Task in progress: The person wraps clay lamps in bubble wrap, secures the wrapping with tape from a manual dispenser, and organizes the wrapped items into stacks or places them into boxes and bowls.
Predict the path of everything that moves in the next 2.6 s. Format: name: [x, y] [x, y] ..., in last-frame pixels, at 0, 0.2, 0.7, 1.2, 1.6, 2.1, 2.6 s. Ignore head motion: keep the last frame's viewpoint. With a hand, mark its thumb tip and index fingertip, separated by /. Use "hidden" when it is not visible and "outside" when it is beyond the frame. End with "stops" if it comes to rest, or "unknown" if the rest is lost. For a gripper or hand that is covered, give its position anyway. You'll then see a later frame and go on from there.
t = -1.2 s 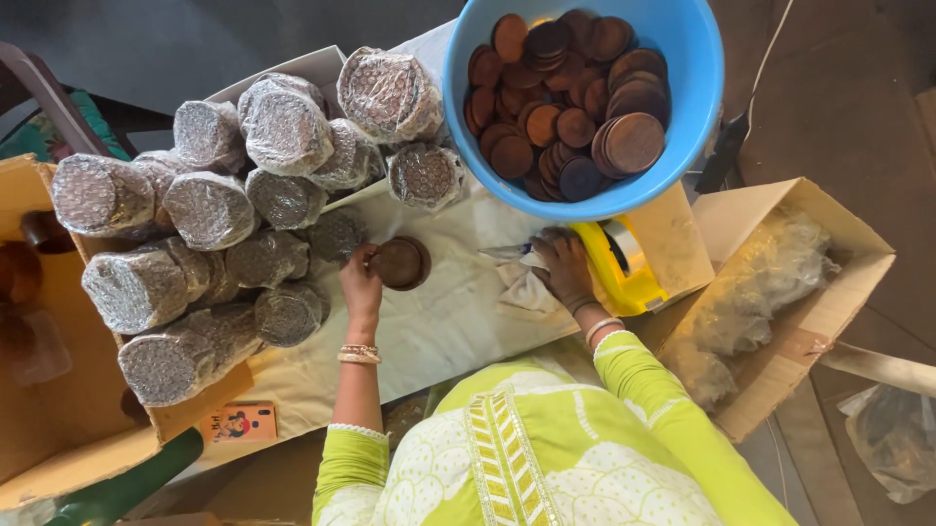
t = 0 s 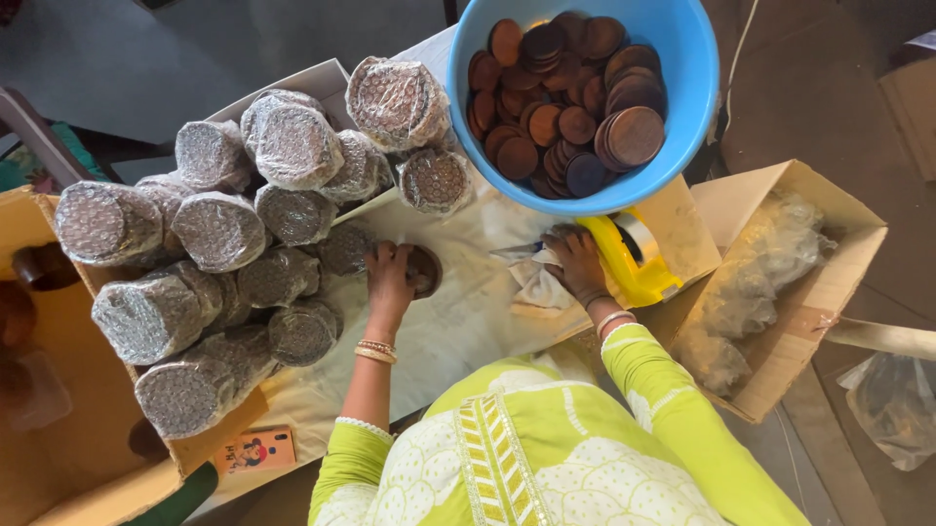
round brown clay disc: [415, 270] [419, 278] [419, 287] [457, 269] [534, 192] [612, 150] [607, 155]
left hand: [420, 283]/[408, 247] [407, 275]/[412, 258] [403, 283]/[409, 266] [439, 265]/[436, 251] [520, 192]/[520, 171] [590, 158]/[595, 133] [555, 202]/[562, 174]
right hand: [545, 265]/[542, 235] [547, 266]/[543, 237] [546, 272]/[544, 239] [544, 274]/[543, 241] [538, 276]/[538, 244] [528, 287]/[528, 253] [526, 290]/[524, 257]

